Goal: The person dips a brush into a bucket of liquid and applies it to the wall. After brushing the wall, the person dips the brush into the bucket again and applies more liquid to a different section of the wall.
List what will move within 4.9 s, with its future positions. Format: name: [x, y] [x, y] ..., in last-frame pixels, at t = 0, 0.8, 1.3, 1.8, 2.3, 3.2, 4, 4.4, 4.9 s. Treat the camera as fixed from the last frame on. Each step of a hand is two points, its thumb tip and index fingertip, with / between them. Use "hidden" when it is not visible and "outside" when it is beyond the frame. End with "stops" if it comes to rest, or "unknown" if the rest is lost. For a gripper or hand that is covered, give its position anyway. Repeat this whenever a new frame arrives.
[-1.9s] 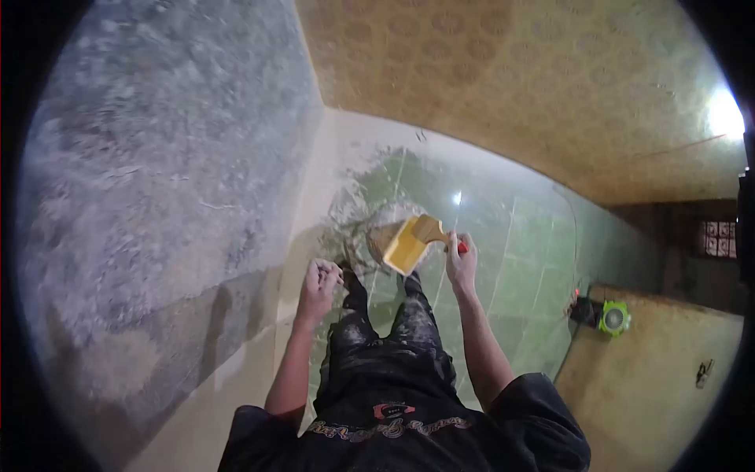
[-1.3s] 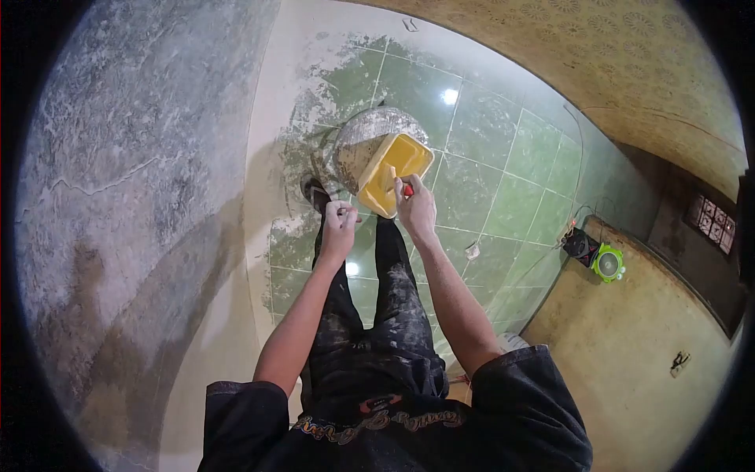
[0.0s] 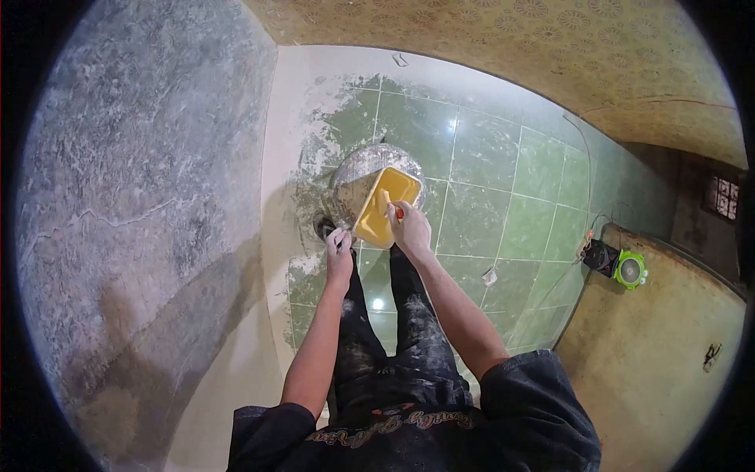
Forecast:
wide wooden paintbrush with red handle tip: [389, 205] [417, 227] [418, 235] [411, 243] [228, 359] [131, 393] hidden [158, 331] hidden
left hand: [346, 234]/[341, 228] [355, 240]/[352, 236] [347, 264]/[337, 255] [328, 358]/[323, 342] [235, 424]/[227, 410] [198, 467]/[196, 458] [194, 471]/[192, 462] outside/[190, 465] outside/[191, 467]
right hand: [392, 208]/[396, 206] [428, 243]/[428, 227] [441, 250]/[430, 240] [444, 247]/[429, 244] [272, 376]/[259, 362] [143, 404]/[149, 391] unknown

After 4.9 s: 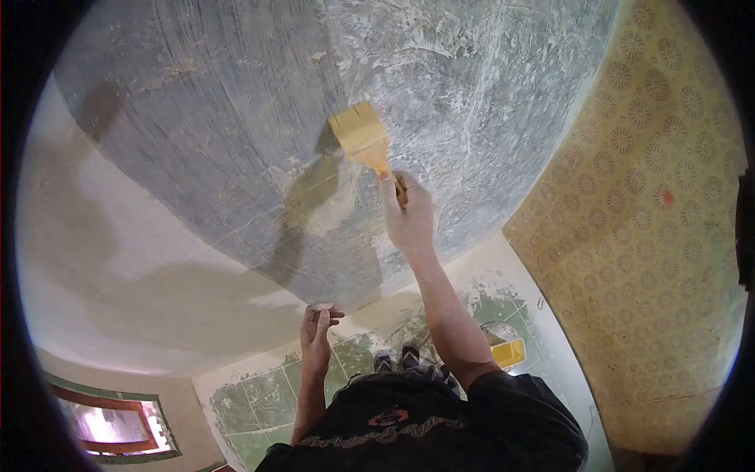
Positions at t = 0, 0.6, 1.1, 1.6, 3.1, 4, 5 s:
wide wooden paintbrush with red handle tip: [373, 153] [377, 189] [394, 245] [391, 100] [393, 129] [381, 56] [369, 175]
left hand: [325, 311]/[331, 306] [321, 320]/[327, 316] [339, 330]/[344, 325] [326, 338]/[333, 334] [340, 328]/[348, 323] [347, 323]/[352, 318] [329, 317]/[334, 312]
right hand: [385, 181]/[388, 196] [384, 194]/[385, 210] [397, 254]/[400, 259] [406, 132]/[396, 155] [407, 139]/[393, 161] [401, 95]/[383, 117] [381, 197]/[370, 197]

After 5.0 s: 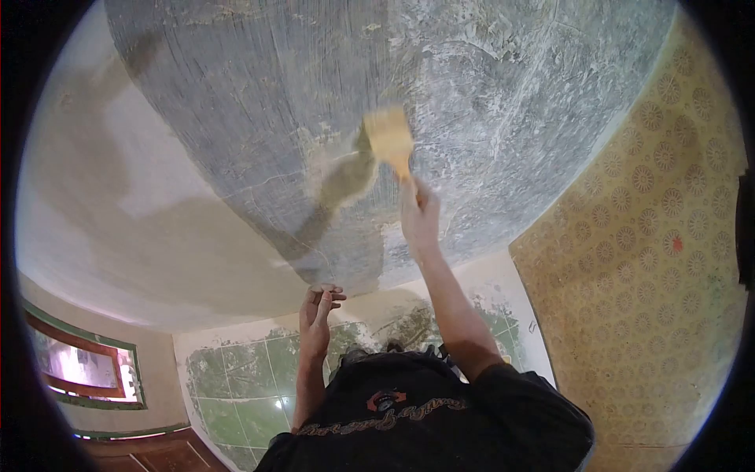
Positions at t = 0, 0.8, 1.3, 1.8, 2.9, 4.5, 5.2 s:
wide wooden paintbrush with red handle tip: [398, 156] [412, 157] [418, 165] [409, 256] [427, 181] [440, 179] [433, 235]
left hand: [328, 292]/[334, 289] [312, 270]/[322, 270] [299, 270]/[310, 270] [302, 275]/[311, 273] [373, 301]/[378, 294] [379, 322]/[381, 309] [374, 326]/[378, 316]
right hand: [406, 180]/[394, 179] [422, 181]/[408, 183] [431, 189]/[418, 195] [413, 254]/[411, 261] [433, 188]/[424, 197] [444, 185]/[442, 206] [436, 232]/[436, 248]

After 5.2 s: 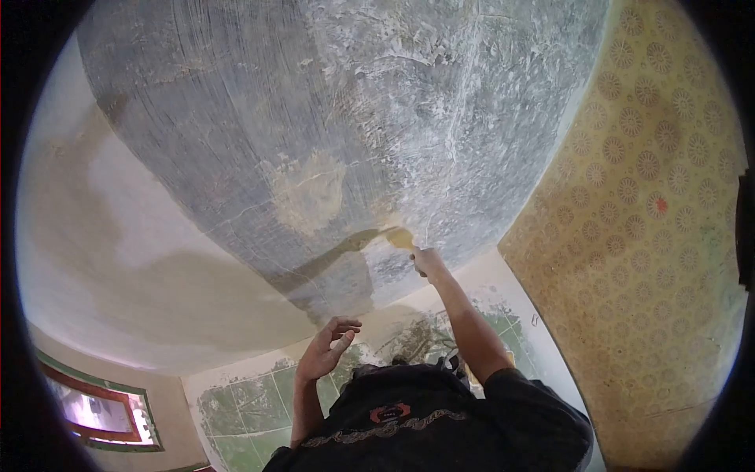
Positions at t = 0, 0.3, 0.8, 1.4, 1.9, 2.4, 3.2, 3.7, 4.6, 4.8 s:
wide wooden paintbrush with red handle tip: [406, 243] [406, 153] [404, 203] [435, 68] [410, 234] [389, 79] [389, 71] [373, 239] [379, 201] [368, 81]
right hand: [409, 240]/[411, 255] [416, 166]/[415, 174] [412, 209]/[414, 229] [442, 96]/[438, 122] [416, 231]/[415, 240] [408, 107]/[410, 145] [404, 106]/[404, 154] [376, 241]/[378, 260] [384, 210]/[389, 222] [391, 100]/[393, 141]

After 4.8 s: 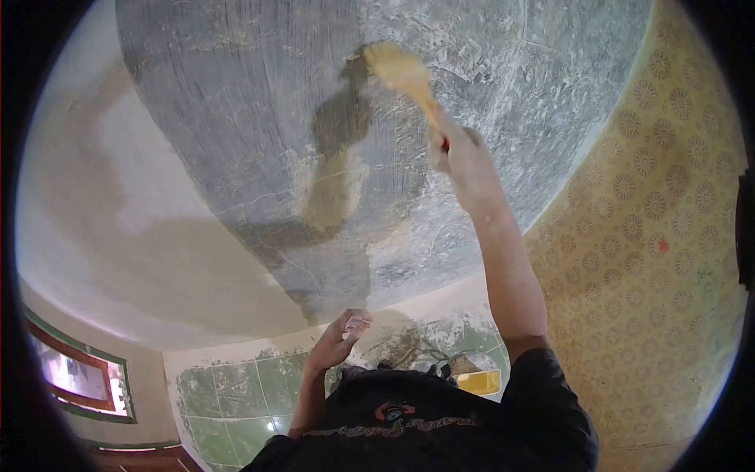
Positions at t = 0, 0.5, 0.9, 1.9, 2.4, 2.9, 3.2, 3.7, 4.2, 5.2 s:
wide wooden paintbrush with red handle tip: [418, 90] [400, 246] [423, 44] [418, 150] [465, 43] [402, 329] [394, 378] [386, 440] [456, 436] outside
left hand: [364, 327]/[367, 318] [359, 334]/[362, 326] [364, 339]/[369, 330] [362, 344]/[367, 335] [358, 350]/[363, 341] [343, 377]/[348, 368] [332, 420]/[337, 411] [337, 463]/[340, 455] [388, 459]/[387, 454] outside
right hand: [436, 112]/[432, 153] [403, 251]/[402, 254] [432, 81]/[429, 118] [426, 165]/[424, 199] [471, 81]/[460, 116] [404, 336]/[408, 348] [397, 391]/[400, 392] [405, 442]/[410, 447] [481, 433]/[473, 433] [463, 470]/[456, 471]

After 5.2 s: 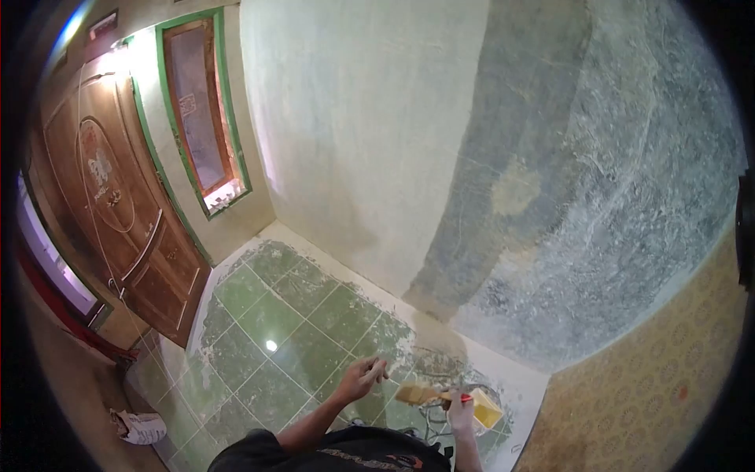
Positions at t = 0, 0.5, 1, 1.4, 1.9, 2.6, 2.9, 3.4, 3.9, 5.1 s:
wide wooden paintbrush with red handle tip: [429, 395] [363, 386] [359, 385] [384, 379] [443, 383] [449, 387] [443, 391] [447, 398] [432, 403] [471, 386]
left hand: [382, 362]/[381, 376] [298, 372]/[305, 383] [303, 375]/[304, 386] [316, 375]/[316, 387] [383, 387]/[381, 400] [405, 410]/[407, 417] [399, 410]/[400, 420] [404, 411]/[404, 424] [386, 423]/[390, 431] [412, 415]/[410, 425]
right hand: [458, 387]/[449, 390] [385, 380]/[373, 383] [374, 380]/[369, 383] [402, 377]/[397, 379] [459, 381]/[454, 385] [465, 381]/[463, 387] [460, 384]/[458, 390] [463, 390]/[462, 397] [451, 396]/[447, 403] [492, 383]/[486, 387]

